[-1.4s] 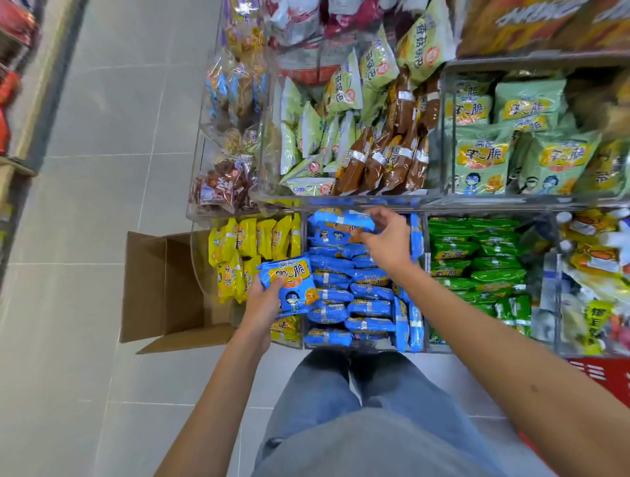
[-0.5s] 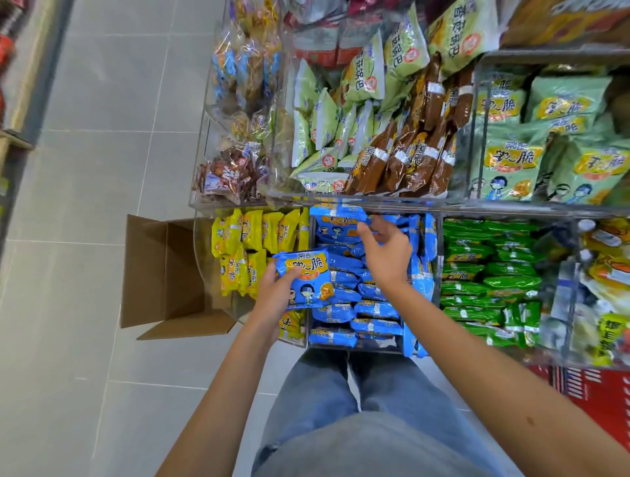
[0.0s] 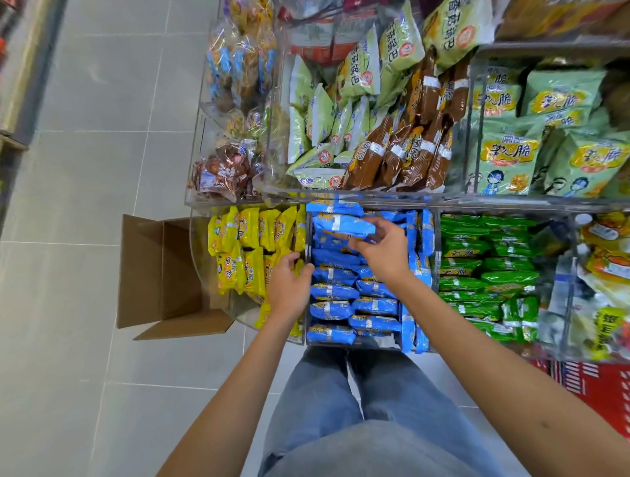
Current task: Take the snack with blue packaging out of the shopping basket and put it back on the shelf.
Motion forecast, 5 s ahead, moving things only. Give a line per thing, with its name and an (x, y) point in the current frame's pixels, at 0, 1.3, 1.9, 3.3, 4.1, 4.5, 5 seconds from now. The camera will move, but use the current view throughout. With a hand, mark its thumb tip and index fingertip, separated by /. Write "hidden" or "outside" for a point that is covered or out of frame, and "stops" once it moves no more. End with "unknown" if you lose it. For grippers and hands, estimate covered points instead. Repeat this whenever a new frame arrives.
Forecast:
blue snack packet: hidden hidden hidden outside (525, 360) (568, 384) (558, 369)
left hand: (310, 262)/(300, 251) (318, 320)/(312, 310) (360, 379)/(361, 370) outside (569, 384)/(562, 375) (575, 380)/(567, 369) (554, 366)/(555, 365)
right hand: (349, 240)/(358, 221) (404, 318)/(407, 294) (431, 461)/(434, 441) outside (521, 359)/(531, 366) (558, 384)/(567, 393) (566, 373)/(561, 374)

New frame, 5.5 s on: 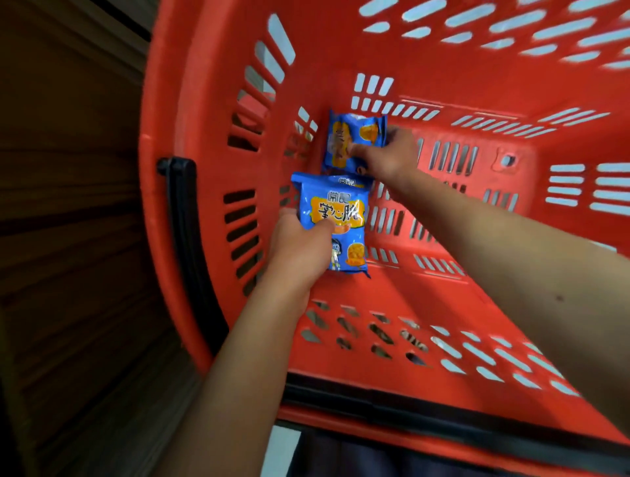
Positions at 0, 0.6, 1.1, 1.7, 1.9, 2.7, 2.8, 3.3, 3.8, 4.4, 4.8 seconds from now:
blue snack packet: (333, 222) (315, 212) (303, 207) (294, 184) (291, 186) hidden hidden hidden hidden hidden hidden
blue snack packet: (354, 144) (349, 210) (328, 236) (326, 212) (340, 241) hidden hidden hidden hidden hidden hidden
blue snack packet: (346, 181) (344, 190) (342, 195) (416, 185) (526, 197) hidden hidden hidden hidden hidden hidden
left hand: (328, 218)/(323, 213) (330, 186)/(345, 204) (342, 221)/(320, 218) (342, 198)/(314, 188) (364, 222)/(314, 201) unknown
right hand: (348, 150)/(357, 142) (358, 215)/(387, 204) (343, 202)/(357, 167) (401, 192)/(414, 181) (506, 202)/(528, 178) unknown

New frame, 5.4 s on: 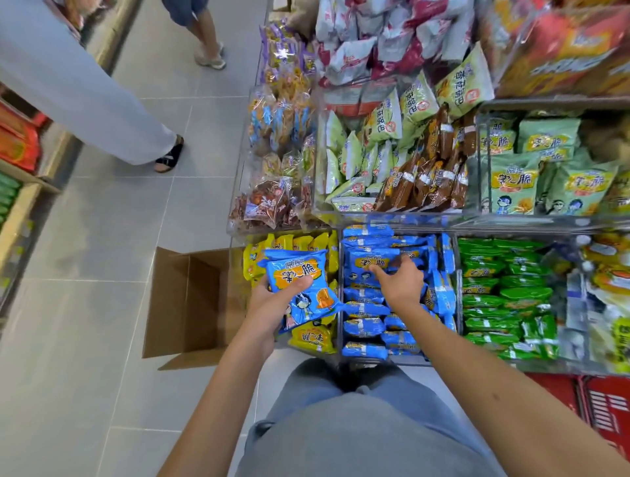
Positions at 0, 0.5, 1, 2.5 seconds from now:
blue snack packet: (292, 259) (320, 265) (315, 279) (381, 289)
blue snack packet: (302, 289) (331, 298) (355, 299) (375, 270)
left hand: (310, 278)/(298, 273) (330, 268)/(325, 271) (313, 266)/(307, 268) (364, 301)/(359, 292)
right hand: (369, 264)/(392, 261) (339, 283)/(347, 268) (359, 300)/(371, 281) (381, 298)/(390, 284)

